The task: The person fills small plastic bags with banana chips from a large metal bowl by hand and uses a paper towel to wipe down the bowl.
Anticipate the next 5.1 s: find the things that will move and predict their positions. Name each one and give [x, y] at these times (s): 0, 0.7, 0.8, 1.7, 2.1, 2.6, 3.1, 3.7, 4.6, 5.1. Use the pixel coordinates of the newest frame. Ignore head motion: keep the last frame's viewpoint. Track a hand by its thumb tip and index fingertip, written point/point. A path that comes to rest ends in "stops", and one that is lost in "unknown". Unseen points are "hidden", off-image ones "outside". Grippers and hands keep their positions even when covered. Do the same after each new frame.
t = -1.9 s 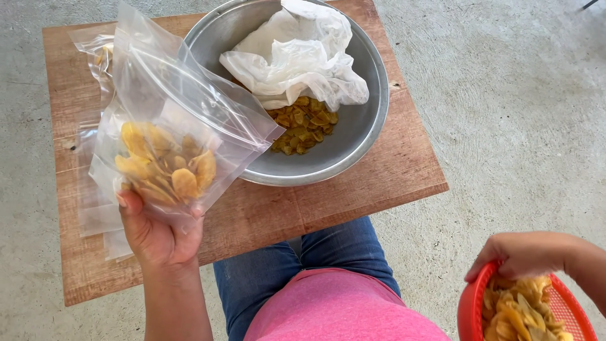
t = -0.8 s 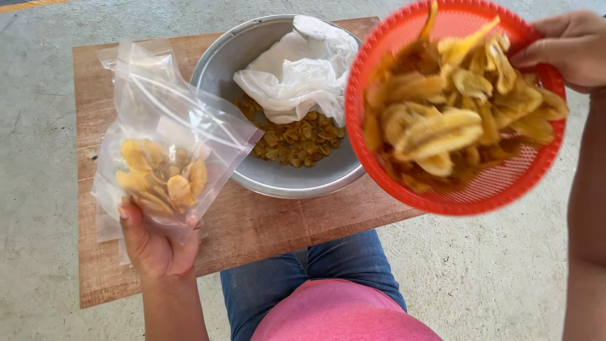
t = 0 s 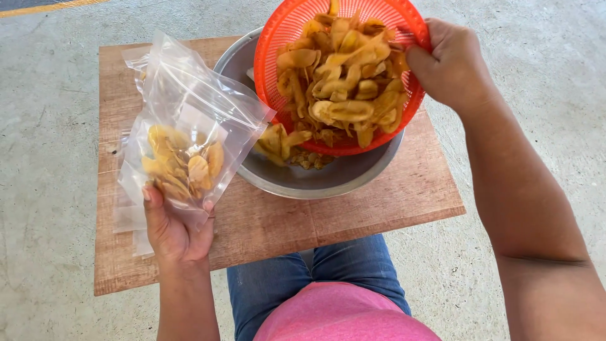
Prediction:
clear zip bag of banana chips: [187, 137] [189, 140] [189, 139] [190, 137] [191, 139] [189, 142] [178, 147] [180, 146] [177, 147] [189, 157]
red plastic colander: [341, 71] [315, 54] [314, 49] [334, 26] [348, 32] [373, 57] [536, 140] [534, 303] hidden hidden
left hand: [145, 189]/[167, 156] [148, 190]/[170, 158] [147, 189]/[171, 159] [146, 190]/[169, 158] [148, 190]/[169, 160] [147, 194]/[168, 163] [135, 204]/[156, 169] [141, 207]/[159, 180] [136, 206]/[155, 180] [145, 209]/[163, 176]
right hand: [411, 47]/[404, 45] [390, 61]/[384, 26] [390, 61]/[386, 26] [432, 42]/outside [444, 55]/[454, 27] [433, 71]/[427, 50] [562, 166]/[551, 143] [570, 271]/[556, 264] outside [354, 118]/[345, 62]

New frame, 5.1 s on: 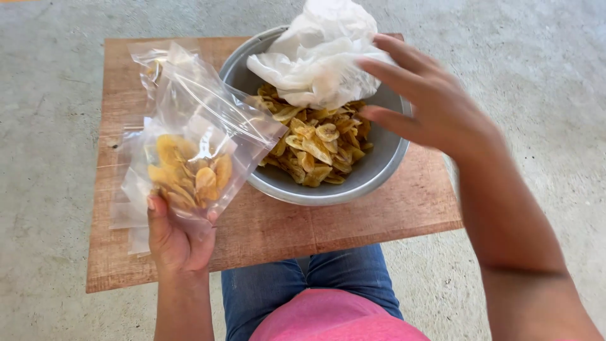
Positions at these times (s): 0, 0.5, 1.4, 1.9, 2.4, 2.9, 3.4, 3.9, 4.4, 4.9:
clear zip bag of banana chips: [197, 147] [173, 142] [173, 137] [182, 45] [157, 46] [154, 50] [141, 51] [148, 53] [151, 52] [142, 50]
white paper towel: [320, 57] [327, 50] [311, 93] [318, 92] [312, 67] [309, 84] [278, 89] [308, 57] [314, 100] [322, 62]
left hand: [150, 197]/[169, 164] [127, 195]/[148, 159] [127, 192]/[147, 160] [137, 91]/[155, 70] [122, 106]/[143, 77] [123, 111]/[142, 80] [113, 112]/[133, 82] [113, 108]/[137, 79] [119, 110]/[142, 86] [115, 107]/[137, 83]
right hand: [366, 118]/[362, 61] [338, 48]/[332, 37] [309, 116]/[300, 91] [311, 133]/[302, 93] [310, 109]/[308, 67] [313, 107]/[306, 89] [280, 146]/[255, 100] [313, 77]/[300, 56] [330, 165]/[304, 101] [337, 88]/[331, 74]

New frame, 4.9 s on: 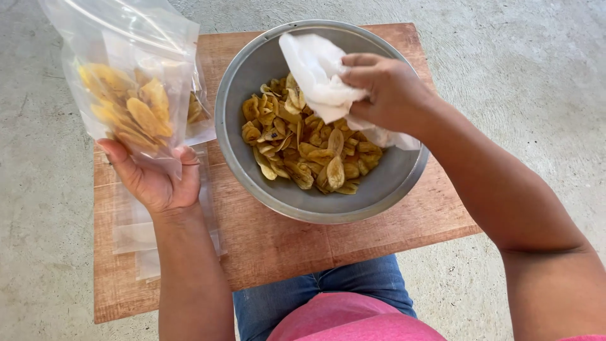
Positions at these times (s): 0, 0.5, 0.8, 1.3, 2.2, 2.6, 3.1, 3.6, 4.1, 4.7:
white paper towel: [333, 87] [351, 111] [310, 111] [310, 105] [293, 112] [292, 114] [295, 112] [358, 72] [351, 64] [336, 108]
right hand: [346, 106]/[338, 91] [342, 134]/[348, 114] [301, 152]/[289, 92] [296, 143]/[289, 87] [285, 165]/[265, 93] [274, 178]/[260, 123] [274, 163]/[260, 121] [383, 71]/[368, 54] [387, 91]/[353, 56] [323, 161]/[314, 96]

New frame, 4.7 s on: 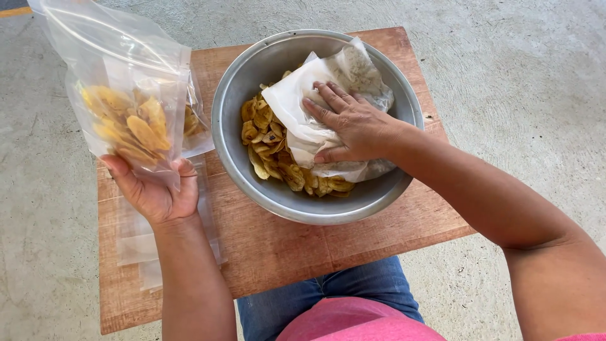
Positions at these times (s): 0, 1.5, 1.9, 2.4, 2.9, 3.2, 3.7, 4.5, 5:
clear zip bag of banana chips: [120, 90] [131, 88] [129, 88] [129, 91] [120, 95] [129, 96] [136, 94] [130, 91] [132, 91]
white paper towel: [327, 112] [322, 99] [286, 106] [280, 124] [343, 111] [339, 140] [345, 143] [370, 102] [353, 130]
right hand: [317, 164]/[305, 102] [288, 130]/[293, 94] [262, 153]/[254, 107] [260, 166]/[242, 134] [337, 133]/[328, 93] [330, 178]/[318, 141] [346, 165]/[320, 133] [363, 111]/[355, 88] [346, 161]/[334, 115]

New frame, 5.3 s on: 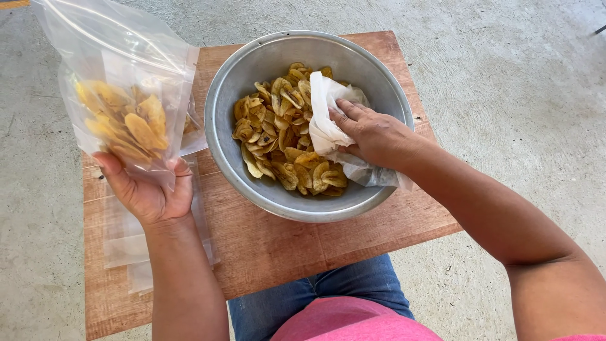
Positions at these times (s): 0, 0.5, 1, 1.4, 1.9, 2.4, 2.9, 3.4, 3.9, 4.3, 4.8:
clear zip bag of banana chips: [121, 85] [114, 85] [124, 82] [126, 84] [140, 81] [151, 83] [146, 81] [140, 82] [141, 79] [137, 82] [142, 79]
white paper towel: [348, 128] [377, 95] [357, 125] [365, 103] [315, 125] [309, 130] [315, 123] [316, 129] [274, 133] [308, 138] [328, 125]
left hand: [96, 158]/[118, 121] [89, 157]/[113, 124] [98, 156]/[121, 124] [97, 154]/[119, 115] [101, 151]/[123, 112] [109, 148]/[131, 114] [107, 147]/[130, 113] [99, 149]/[123, 112] [97, 147]/[122, 111] [95, 148]/[119, 111] [100, 148]/[125, 114]
right hand: [337, 154]/[329, 108] [364, 105]/[361, 80] [361, 155]/[342, 112] [358, 123]/[340, 95] [303, 157]/[295, 106] [300, 159]/[292, 113] [313, 148]/[300, 119] [312, 162]/[298, 129] [275, 170]/[254, 126] [304, 157]/[292, 138] [312, 149]/[303, 115]

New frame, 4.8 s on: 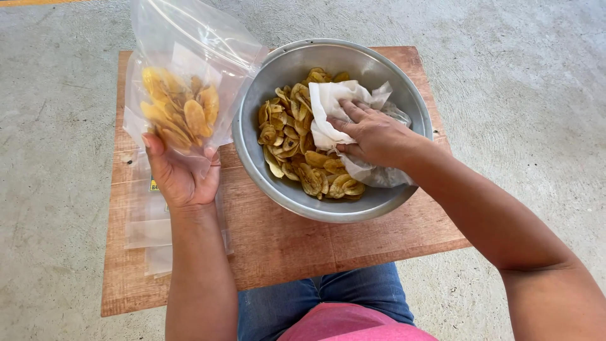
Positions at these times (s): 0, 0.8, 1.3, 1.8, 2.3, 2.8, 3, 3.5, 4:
clear zip bag of banana chips: [187, 76] [186, 80] [188, 77] [194, 79] [210, 80] [212, 81] [209, 83] stops
white paper towel: [352, 131] [308, 143] [311, 140] [377, 124] [378, 108] [350, 124] [360, 111] [371, 112] [366, 111]
left hand: [145, 137]/[168, 107] [147, 140]/[165, 107] [148, 138]/[171, 111] [153, 136]/[172, 109] [167, 133]/[185, 104] [165, 133]/[182, 99] [163, 135]/[179, 100] stops
right hand: [335, 153]/[329, 119] [295, 187]/[279, 158] [296, 169]/[282, 140] [344, 136]/[341, 102] [368, 115]/[366, 101] [334, 145]/[326, 118] [347, 121]/[344, 108] [350, 116]/[342, 97] [341, 122]/[344, 101]

